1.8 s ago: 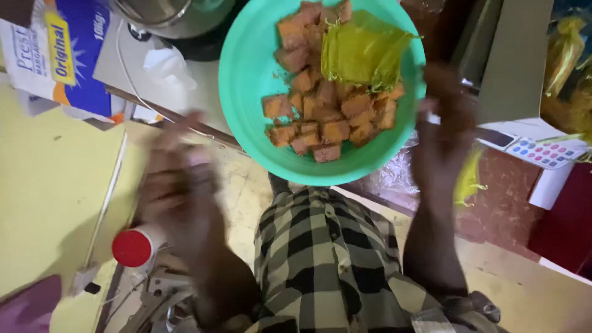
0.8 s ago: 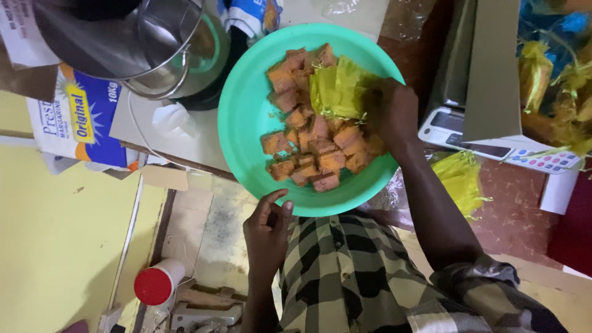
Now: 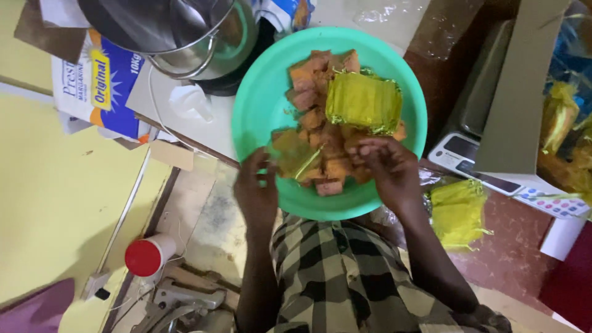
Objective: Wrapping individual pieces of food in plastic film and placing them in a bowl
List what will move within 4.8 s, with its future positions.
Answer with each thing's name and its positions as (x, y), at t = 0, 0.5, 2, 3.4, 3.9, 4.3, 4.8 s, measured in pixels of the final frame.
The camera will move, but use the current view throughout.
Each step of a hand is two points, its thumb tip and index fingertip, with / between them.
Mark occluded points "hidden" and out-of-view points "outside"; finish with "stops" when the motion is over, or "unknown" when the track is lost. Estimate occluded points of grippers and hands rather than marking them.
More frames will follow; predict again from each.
yellow mesh drawstring pouch: (294, 154) (295, 157) (316, 157) (331, 161) (332, 161) (325, 167) (324, 167)
left hand: (271, 162)/(262, 150) (309, 181)/(296, 165) (319, 176)/(323, 172) (318, 176)/(322, 163) (325, 183)/(324, 168) (314, 173)/(320, 158) (317, 178)/(321, 175)
right hand: (361, 147)/(356, 140) (333, 164)/(327, 163) (328, 172)/(325, 168) (326, 174)/(332, 174) stops

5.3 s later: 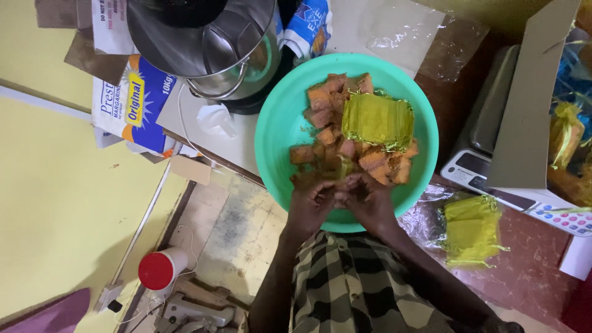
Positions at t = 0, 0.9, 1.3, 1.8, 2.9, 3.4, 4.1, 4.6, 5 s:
yellow mesh drawstring pouch: (342, 171) (340, 174) (347, 174) (356, 170) (335, 174) (340, 174) (343, 173) (364, 175) (362, 177)
left hand: (336, 189)/(339, 181) (342, 195)/(346, 194) (340, 197)/(339, 182) (339, 201)/(342, 183) (332, 199)/(342, 192) (341, 209)/(342, 191) (340, 191)/(344, 202) (354, 198)/(351, 210) (358, 203)/(354, 213)
right hand: (335, 193)/(339, 188) (349, 187)/(349, 187) (349, 188)/(349, 187) (350, 188)/(350, 188) (343, 194)/(344, 192) (344, 193)/(343, 189) (341, 192)/(357, 159) (374, 178)/(355, 181) (375, 151)/(348, 157)

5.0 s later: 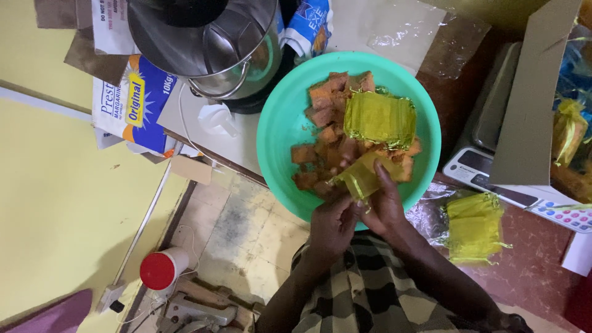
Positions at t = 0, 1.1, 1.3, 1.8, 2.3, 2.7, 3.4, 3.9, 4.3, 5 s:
yellow mesh drawstring pouch: (365, 175) (344, 163) (349, 178) (356, 186) (369, 194) (372, 193) stops
orange-brown square food piece: (303, 154) (303, 154) (303, 154) (303, 154) (303, 154) (303, 154) (313, 160) (322, 167) (363, 184) (369, 186)
left hand: (361, 202)/(358, 212) (340, 190)/(339, 192) (353, 203)/(348, 210) (374, 209)/(368, 212) (337, 201)/(345, 187) (290, 162)/(290, 157) (311, 165)/(308, 149) (322, 175)/(311, 142) (364, 196)/(356, 159) (372, 198)/(365, 168)
right hand: (378, 149)/(351, 155) (346, 208)/(405, 142) (338, 207)/(344, 154) (343, 198)/(351, 171) (352, 193)/(368, 173) (358, 193)/(372, 174) (357, 193)/(370, 175) (354, 193)/(367, 170) (353, 193)/(364, 171) (359, 194)/(369, 162)

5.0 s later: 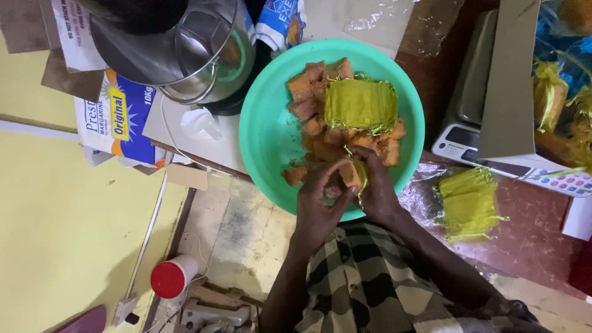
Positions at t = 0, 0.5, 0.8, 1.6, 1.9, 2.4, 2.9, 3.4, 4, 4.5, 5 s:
yellow mesh drawstring pouch: (358, 176) (348, 171) (331, 170) (334, 182) (334, 172) (331, 170) (330, 167) (327, 159) (326, 161) (325, 162) (317, 156)
orange-brown square food piece: (350, 174) (338, 170) (318, 166) (321, 168) (329, 159) (327, 162) (329, 161) (326, 160) (326, 163) (324, 164) (316, 157)
left hand: (355, 185)/(345, 156) (344, 184)/(334, 155) (317, 176)/(318, 144) (315, 180)/(316, 150) (310, 180)/(296, 154) (308, 175)/(311, 179) (306, 171)/(307, 178) (301, 169)/(303, 176) (300, 169)/(301, 177) (288, 173)/(293, 179) (274, 173)/(277, 178)
right hand: (346, 183)/(353, 149) (338, 182)/(340, 133) (335, 167)/(328, 140) (336, 151)/(334, 148) (351, 137)/(348, 135) (352, 147)/(352, 144) (351, 145)/(348, 141) (347, 145)/(345, 144) (352, 151)/(347, 145) (361, 145)/(359, 145) (374, 139)/(373, 138)

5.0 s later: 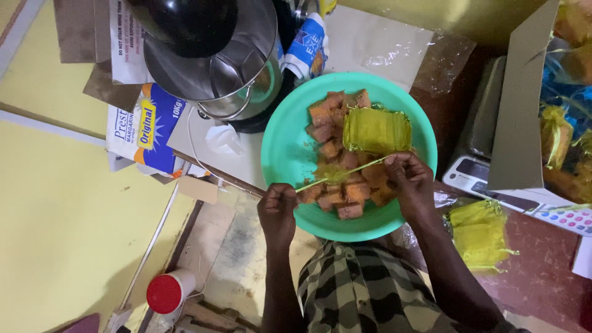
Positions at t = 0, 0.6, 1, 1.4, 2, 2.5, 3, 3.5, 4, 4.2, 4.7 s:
yellow mesh drawstring pouch: (333, 175) (347, 197) (388, 179) (496, 179) outside hidden hidden hidden hidden hidden hidden
orange-brown square food piece: (333, 176) (347, 199) (378, 186) (478, 184) hidden hidden hidden hidden hidden hidden hidden
left hand: (291, 188)/(294, 193) (323, 197)/(326, 200) (320, 185)/(324, 189) (319, 189)/(319, 191) (315, 188)/(315, 191) (312, 188)/(311, 190) (324, 189)/(325, 190) stops
right hand: (388, 163)/(387, 162) (338, 210)/(340, 189) (378, 178)/(382, 182) (503, 179)/(490, 173) outside outside (370, 190)/(355, 186) (362, 154)/(367, 127) (376, 140)/(377, 136) (375, 137)/(380, 138) (409, 142)/(404, 144)

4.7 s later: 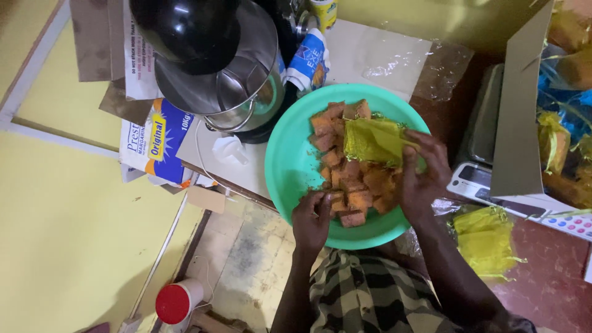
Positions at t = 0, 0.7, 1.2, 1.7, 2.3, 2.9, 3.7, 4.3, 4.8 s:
yellow mesh drawstring pouch: (379, 141) (343, 180) (335, 181) (325, 185) (332, 202) (346, 200) (344, 199) (344, 193) (333, 185)
left hand: (328, 196)/(327, 199) (327, 199)/(326, 196) (321, 203)/(322, 212) (328, 200)/(319, 211) (325, 203)/(328, 197) (337, 204)/(337, 195) (336, 206)/(335, 194) (337, 207)/(337, 191) (326, 196)/(323, 187)
right hand: (407, 147)/(403, 149) (356, 166)/(354, 174) (352, 180)/(354, 190) (331, 209)/(333, 196) (342, 203)/(337, 200) (339, 207)/(345, 205) (344, 203)/(341, 206) (340, 208)/(340, 200) (347, 204)/(344, 195)

